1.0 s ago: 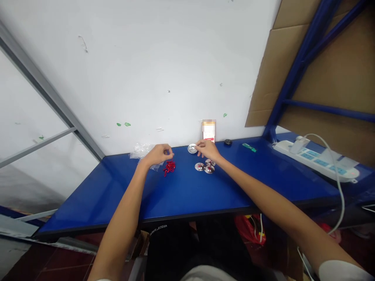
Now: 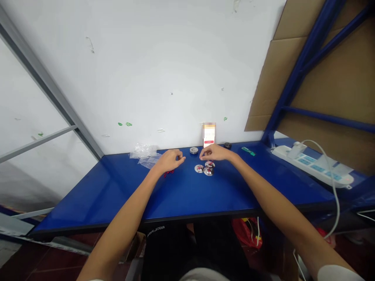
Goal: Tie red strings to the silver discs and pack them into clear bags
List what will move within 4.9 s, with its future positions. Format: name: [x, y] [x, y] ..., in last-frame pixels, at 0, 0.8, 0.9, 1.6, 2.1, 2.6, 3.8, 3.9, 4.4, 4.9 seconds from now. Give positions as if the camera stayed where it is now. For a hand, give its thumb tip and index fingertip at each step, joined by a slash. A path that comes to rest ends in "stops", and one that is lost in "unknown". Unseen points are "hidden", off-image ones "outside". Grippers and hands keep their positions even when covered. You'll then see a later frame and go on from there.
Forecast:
silver disc: [199, 168] [189, 151] [189, 151] [194, 150] [193, 151] [194, 148] hidden hidden hidden hidden
silver disc: [210, 164] [210, 164] [210, 164] [210, 164] [210, 164] [210, 164] [190, 152] [189, 152] [190, 150] [193, 148]
short red string: [199, 167] [190, 149] [189, 150] [181, 153] hidden hidden hidden hidden hidden hidden
short red string: hidden hidden hidden hidden hidden hidden [190, 151] [189, 151] [182, 155] hidden
left hand: [185, 158]/[180, 162] [189, 153]/[189, 152] [190, 153]/[189, 152] [180, 154]/[179, 155] [175, 153]/[172, 157] [181, 153]/[181, 153] [190, 153]/[191, 154] [189, 153]/[189, 153] [182, 152]/[181, 152] [175, 160]/[174, 158]
right hand: [200, 159]/[200, 159] [192, 151]/[192, 150] [191, 152]/[191, 151] [194, 148]/[193, 147] [194, 150]/[194, 148] [197, 146]/[196, 144] [192, 153]/[191, 151] [190, 154]/[190, 152] [192, 147]/[192, 148] [196, 146]/[196, 143]

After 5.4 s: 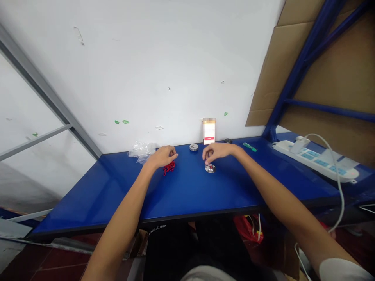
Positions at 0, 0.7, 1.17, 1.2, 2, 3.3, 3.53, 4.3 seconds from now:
silver disc: [210, 168] [188, 151] [188, 147] [189, 146] [194, 146] stops
short red string: [209, 165] [189, 150] [186, 149] [183, 149] [183, 163] [184, 163] hidden hidden
left hand: [178, 155]/[175, 157] [188, 152]/[189, 153] [185, 150]/[185, 150] [184, 150]/[184, 149] [171, 152]/[171, 154] [172, 154]/[174, 153] [181, 162]/[183, 160] [181, 156]/[182, 157]
right hand: [206, 165]/[204, 162] [189, 152]/[189, 151] [190, 147]/[187, 145] [191, 145]/[189, 144] [197, 144]/[195, 143] [185, 163]/[185, 164] [188, 162]/[187, 163] [196, 150]/[193, 148]

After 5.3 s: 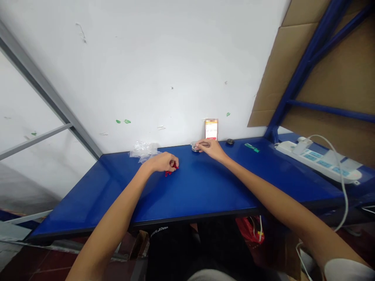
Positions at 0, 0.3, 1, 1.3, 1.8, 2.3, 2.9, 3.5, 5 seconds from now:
silver disc: hidden hidden hidden hidden hidden [197, 147] [197, 147] [197, 147] [189, 150]
silver disc: [196, 146] [193, 149] [187, 153] [188, 152] [186, 152] [187, 154] [190, 154] [214, 155] [219, 156]
short red string: [175, 165] [182, 155] [184, 152] [188, 152] [187, 151] [188, 153] [192, 153] [215, 153] hidden
left hand: [174, 170]/[176, 169] [179, 161]/[181, 159] [186, 152]/[184, 152] [186, 153]/[185, 153] [186, 152]/[184, 152] [187, 153]/[185, 153] [186, 152]/[187, 148] [177, 152]/[178, 153] [184, 153]/[181, 154]
right hand: [196, 144]/[195, 145] [192, 149]/[196, 147] [187, 153]/[187, 150] [187, 153]/[186, 150] [186, 156]/[184, 149] [188, 153]/[184, 151] [192, 152]/[191, 152] [215, 152]/[215, 154] [191, 154]/[188, 151]

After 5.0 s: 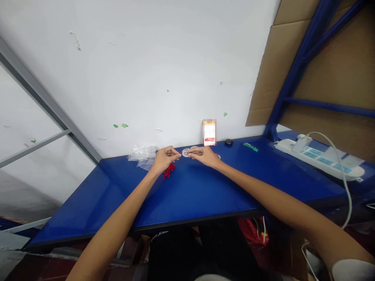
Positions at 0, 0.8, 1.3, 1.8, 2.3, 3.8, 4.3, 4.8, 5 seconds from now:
silver disc: [186, 152] [185, 156] [185, 155] [200, 148] [203, 154] [208, 157] stops
short red string: [180, 155] [183, 156] [186, 155] [201, 146] [204, 153] [208, 155] stops
short red string: hidden hidden hidden hidden hidden hidden [171, 164] [169, 156] [174, 158]
left hand: [182, 155]/[178, 156] [183, 158]/[184, 159] [185, 155]/[183, 155] [182, 154]/[183, 155] [182, 154]/[184, 155] [171, 154]/[171, 157] [167, 163]/[173, 164] [169, 158]/[170, 157] [175, 158]/[174, 158]
right hand: [189, 156]/[186, 153] [185, 158]/[184, 153] [187, 153]/[185, 155] [199, 145]/[199, 148] [204, 149]/[203, 151] [215, 157]/[213, 153] [210, 150]/[208, 148] [197, 152]/[195, 152] [198, 149]/[195, 150]

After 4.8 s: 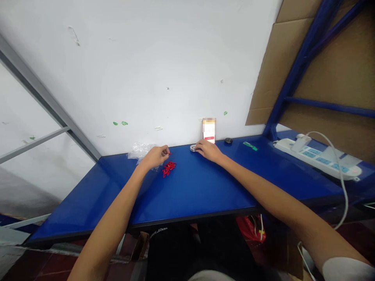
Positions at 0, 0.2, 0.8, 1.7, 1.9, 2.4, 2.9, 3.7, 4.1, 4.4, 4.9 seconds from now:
silver disc: [194, 147] [194, 147] [185, 153] [183, 153] [183, 153] [188, 151] [195, 149] [210, 150] [210, 151] hidden hidden
short red string: [169, 154] [174, 156] [182, 155] [184, 153] [184, 153] [190, 151] [196, 148] [209, 148] [209, 150] hidden hidden
left hand: [168, 156]/[170, 155] [174, 156]/[173, 156] [182, 155]/[183, 154] [186, 153]/[186, 155] [185, 154]/[185, 155] [183, 152]/[184, 153] [183, 154]/[184, 154] [183, 157]/[185, 155] [182, 156]/[184, 156] [170, 158]/[172, 159] [175, 163]/[175, 165]
right hand: [197, 150]/[194, 150] [197, 148]/[195, 149] [190, 156]/[184, 155] [186, 155]/[183, 153] [187, 154]/[183, 152] [193, 149]/[191, 152] [196, 147]/[195, 150] [211, 144]/[207, 143] [210, 148]/[208, 148] [198, 149]/[194, 147] [197, 151]/[195, 151]

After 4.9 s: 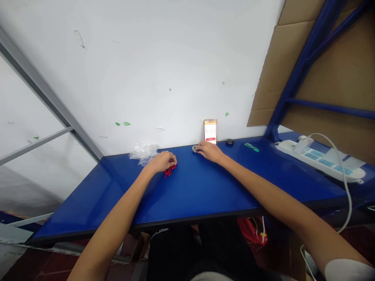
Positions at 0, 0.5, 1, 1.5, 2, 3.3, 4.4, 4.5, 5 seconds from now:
silver disc: [196, 148] [195, 147] [185, 155] [185, 153] [188, 154] [215, 159] stops
short red string: [175, 164] [176, 150] [185, 156] [186, 154] [189, 153] [216, 157] [216, 160] [216, 160] hidden
left hand: [177, 164]/[176, 165] [177, 150]/[177, 151] [184, 156]/[185, 155] [187, 155]/[186, 155] [187, 153]/[187, 156] [181, 155]/[183, 157] [173, 162]/[174, 164] [172, 162]/[174, 163] [169, 164]/[173, 165]
right hand: [199, 152]/[196, 151] [197, 148]/[194, 147] [189, 158]/[184, 155] [188, 155]/[185, 153] [191, 153]/[189, 153] [216, 156]/[215, 156] unknown

